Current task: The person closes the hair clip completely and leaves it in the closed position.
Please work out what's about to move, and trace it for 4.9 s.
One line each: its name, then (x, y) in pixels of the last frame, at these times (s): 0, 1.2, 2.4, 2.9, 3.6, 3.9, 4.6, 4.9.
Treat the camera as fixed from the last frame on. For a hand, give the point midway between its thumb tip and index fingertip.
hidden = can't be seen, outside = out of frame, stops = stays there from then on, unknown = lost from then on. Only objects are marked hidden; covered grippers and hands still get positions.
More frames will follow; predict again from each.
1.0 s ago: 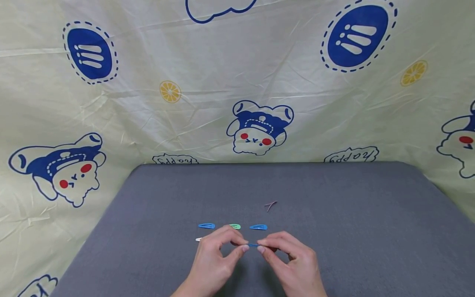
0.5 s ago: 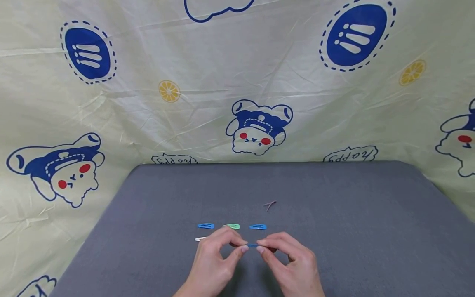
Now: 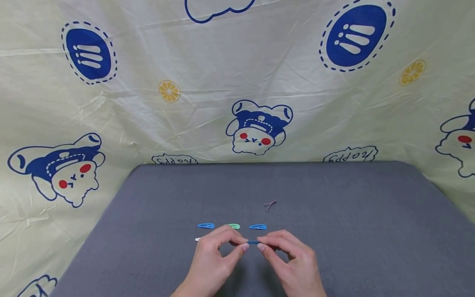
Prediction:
blue snap hair clip: (253, 242) (249, 238) (237, 232) (233, 232) (232, 228) (233, 229) (232, 233) (230, 234)
left hand: (258, 243) (252, 239) (243, 233) (237, 233) (235, 229) (236, 230) (234, 233) (233, 233)
right hand: (266, 240) (264, 240) (251, 231) (245, 230) (243, 227) (244, 229) (243, 234) (243, 235)

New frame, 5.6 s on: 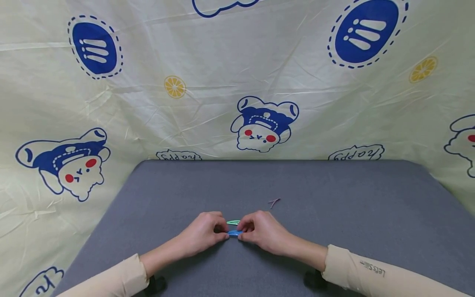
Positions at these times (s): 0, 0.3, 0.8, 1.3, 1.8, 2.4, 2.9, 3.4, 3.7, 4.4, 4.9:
left hand: (238, 234) (238, 235) (238, 235) (238, 234) (235, 229) (237, 218) (249, 213) (258, 207) (261, 203) (269, 200) (270, 202)
right hand: (246, 233) (246, 235) (248, 235) (247, 236) (250, 233) (257, 223) (267, 213) (277, 205) (285, 200) stops

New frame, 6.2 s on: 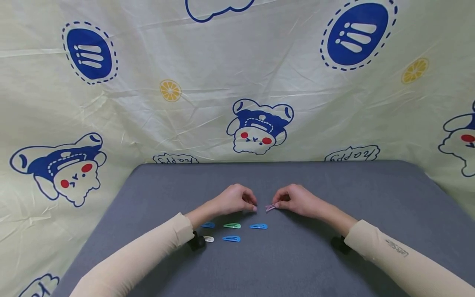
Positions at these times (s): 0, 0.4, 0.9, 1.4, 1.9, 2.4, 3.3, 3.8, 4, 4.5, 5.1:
pink snap hair clip: (272, 207) (273, 205) (273, 200) (269, 199) (266, 203) (265, 209) (265, 228) (264, 232) (262, 233) (257, 234) (256, 233)
left hand: (264, 206) (262, 206) (259, 202) (256, 201) (255, 207) (256, 213) (256, 232) (263, 234) (265, 235) (263, 232) (261, 233)
right hand: (282, 204) (284, 203) (284, 199) (280, 199) (278, 204) (278, 209) (279, 227) (278, 231) (276, 233) (270, 236) (268, 234)

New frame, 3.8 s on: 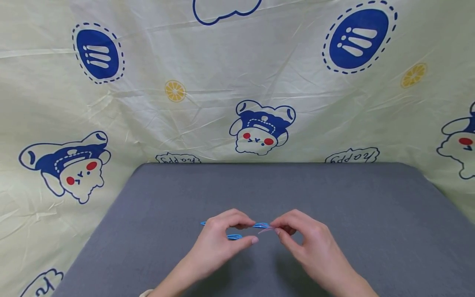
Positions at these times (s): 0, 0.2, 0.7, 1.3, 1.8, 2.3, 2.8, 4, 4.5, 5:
pink snap hair clip: (267, 229) (265, 230) (260, 231) (260, 230) (260, 231) (260, 236) (258, 236) (260, 234) (262, 234) (264, 231)
right hand: (281, 229) (279, 231) (273, 233) (271, 231) (272, 230) (272, 237) (270, 236) (270, 235) (272, 236) (274, 232)

